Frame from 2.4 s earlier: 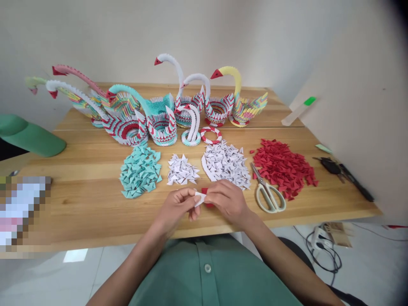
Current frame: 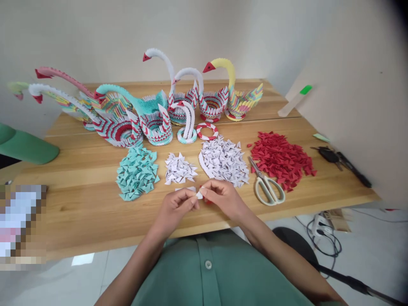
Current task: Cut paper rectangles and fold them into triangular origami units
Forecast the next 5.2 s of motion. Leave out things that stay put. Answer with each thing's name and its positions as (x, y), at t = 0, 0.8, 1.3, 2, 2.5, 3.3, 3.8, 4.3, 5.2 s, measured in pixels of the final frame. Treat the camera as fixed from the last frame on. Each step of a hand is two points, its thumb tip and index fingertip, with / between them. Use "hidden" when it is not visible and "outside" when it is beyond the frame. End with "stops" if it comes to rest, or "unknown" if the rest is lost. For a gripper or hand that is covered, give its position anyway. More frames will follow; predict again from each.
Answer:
small folded white paper piece: (199, 196) (200, 197) (213, 200) (212, 215) (206, 208) (205, 202) (210, 204) (215, 199) (215, 200)
left hand: (196, 197)/(195, 207) (201, 199)/(198, 207) (208, 205)/(209, 209) (208, 216)/(207, 222) (206, 207)/(201, 215) (199, 208)/(198, 214) (198, 210)/(197, 218) (200, 213)/(196, 226) (199, 215)/(194, 228)
right hand: (201, 190)/(203, 197) (202, 192)/(204, 200) (214, 192)/(219, 204) (213, 210)/(217, 220) (209, 201)/(210, 211) (205, 206)/(206, 209) (209, 205)/(209, 210) (213, 199)/(213, 204) (214, 199)/(215, 205)

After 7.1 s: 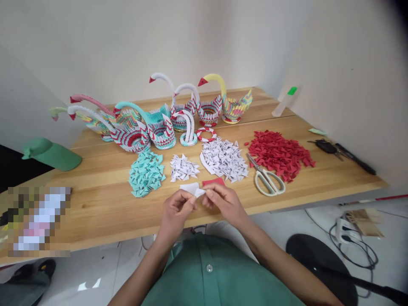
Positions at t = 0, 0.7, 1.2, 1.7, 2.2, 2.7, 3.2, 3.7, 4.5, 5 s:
small folded white paper piece: (199, 193) (203, 199) (205, 199) (208, 201) (212, 198) (212, 198) (212, 200) (212, 202) stops
left hand: (195, 198)/(194, 206) (200, 201)/(200, 207) (202, 200)/(201, 209) (206, 202)/(207, 205) (208, 196)/(204, 197) (209, 201)/(212, 201) (207, 203)/(209, 207) (208, 204)/(209, 209) (209, 204)/(210, 209) (210, 203)/(211, 204)
right hand: (206, 192)/(201, 196) (207, 196)/(205, 199) (212, 201)/(209, 197) (214, 200)/(213, 203) (217, 198)/(211, 194) (217, 198)/(208, 193) (216, 201)/(207, 195) stops

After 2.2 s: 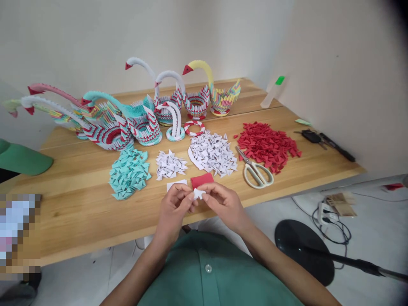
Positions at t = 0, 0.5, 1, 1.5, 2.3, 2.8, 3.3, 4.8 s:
left hand: (194, 193)/(190, 194) (195, 198)/(198, 198) (194, 200)/(195, 204) (194, 201)/(196, 206) (195, 202)/(197, 207) (196, 200)/(198, 201) (197, 192)/(194, 201) (198, 191)/(195, 201)

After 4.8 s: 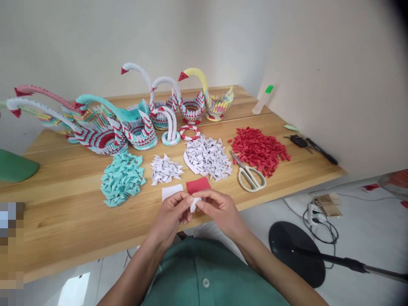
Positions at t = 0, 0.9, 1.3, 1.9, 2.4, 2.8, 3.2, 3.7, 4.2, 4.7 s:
small folded white paper piece: (194, 204) (199, 199) (196, 199) (197, 195) (197, 194) (202, 194) (202, 194) (197, 194) (197, 201) (197, 202)
left hand: (194, 195)/(192, 205) (196, 204)/(204, 192) (195, 197)/(195, 188) (200, 196)/(199, 188) (200, 196)/(200, 186) (201, 198)/(197, 180) (199, 200)/(201, 192) (194, 196)/(197, 199) (194, 198)/(195, 206) (195, 202)/(195, 207)
right hand: (197, 202)/(193, 197) (203, 200)/(201, 199) (208, 198)/(201, 194) (205, 194)/(203, 198) (204, 194)/(200, 193) (207, 192)/(206, 192) (206, 193)/(204, 187) (199, 200)/(196, 191) (198, 198)/(198, 200) (202, 199)/(197, 201)

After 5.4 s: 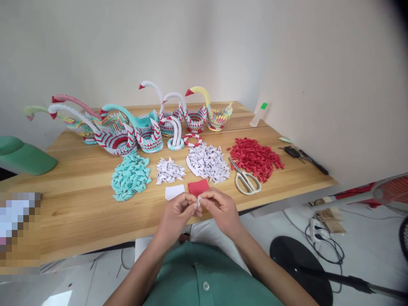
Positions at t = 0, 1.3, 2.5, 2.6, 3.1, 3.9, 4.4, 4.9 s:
small folded white paper piece: (199, 203) (201, 201) (190, 189) (190, 189) (188, 189) (186, 189) (186, 190) (185, 186)
left hand: (200, 204)/(197, 206) (203, 203)/(199, 206) (187, 190)/(188, 189) (187, 189)/(187, 189) (184, 190)/(186, 189) (183, 189)/(183, 189) (184, 193)/(187, 190) (181, 184)/(183, 186)
right hand: (199, 199)/(197, 201) (203, 198)/(200, 200) (193, 188)/(190, 187) (194, 188)/(190, 188) (194, 186)/(188, 190) (189, 187)/(184, 188) (189, 186)/(188, 191) (190, 185)/(186, 179)

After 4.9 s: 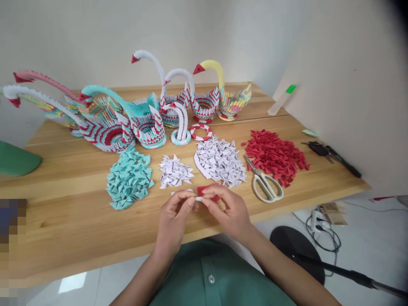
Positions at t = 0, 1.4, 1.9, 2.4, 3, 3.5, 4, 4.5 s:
small folded white paper piece: (199, 199) (194, 194) (186, 192) (180, 192) stops
white-handled scissors: (264, 182) (240, 216) (220, 219) (217, 220) (216, 221) stops
left hand: (194, 197)/(196, 198) (191, 190)/(192, 191) (183, 188)/(183, 190) (179, 185)/(178, 184) (177, 186)/(178, 190) (175, 184)/(176, 189) (177, 185)/(178, 186) (178, 185)/(177, 178)
right hand: (205, 198)/(201, 192) (245, 218)/(235, 200) (225, 224)/(212, 211) (223, 223)/(211, 211) (218, 225)/(207, 213) stops

